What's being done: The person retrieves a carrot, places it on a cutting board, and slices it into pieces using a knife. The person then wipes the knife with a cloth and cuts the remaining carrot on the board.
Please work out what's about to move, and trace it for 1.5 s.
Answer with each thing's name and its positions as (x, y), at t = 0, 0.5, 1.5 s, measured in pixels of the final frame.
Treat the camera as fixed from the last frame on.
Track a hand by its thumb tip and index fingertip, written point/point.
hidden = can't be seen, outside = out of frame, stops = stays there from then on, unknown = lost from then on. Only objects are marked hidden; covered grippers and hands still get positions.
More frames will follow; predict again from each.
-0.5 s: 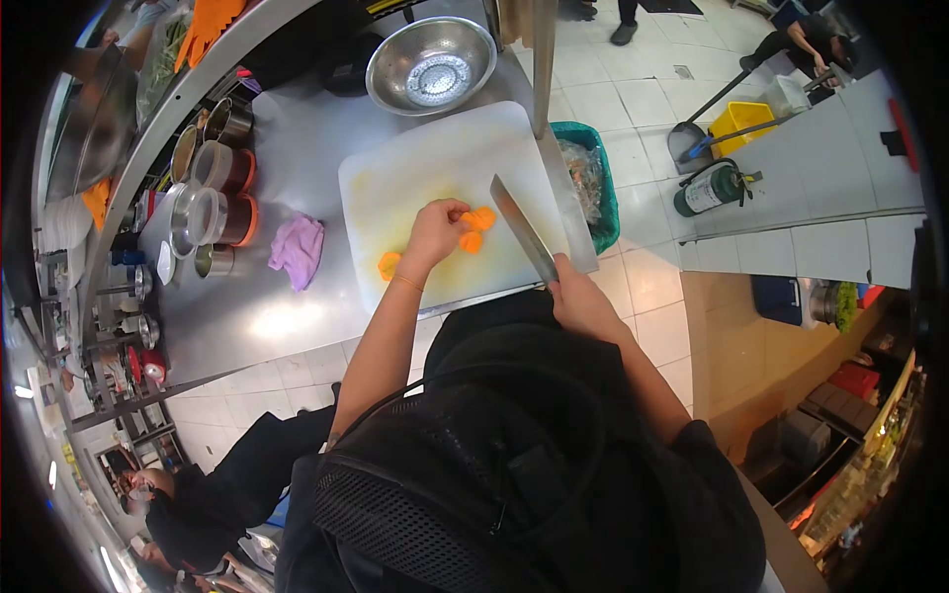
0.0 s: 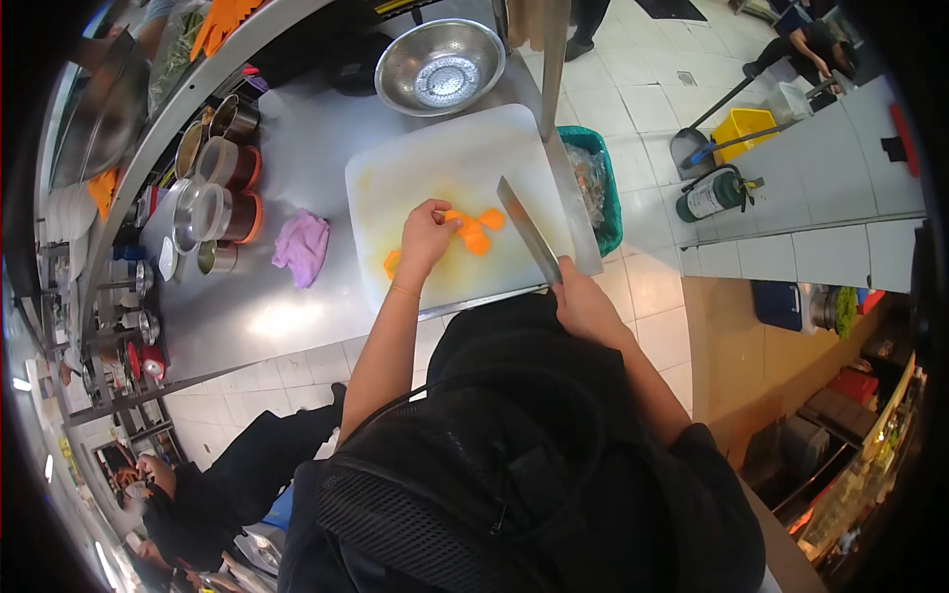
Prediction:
small carrot piece: (451, 216) (443, 220) (426, 226)
bunch of carrot slices: (474, 237) (473, 238) (495, 220)
left hand: (457, 219)/(449, 211) (458, 227)/(463, 213) (492, 222)/(491, 210)

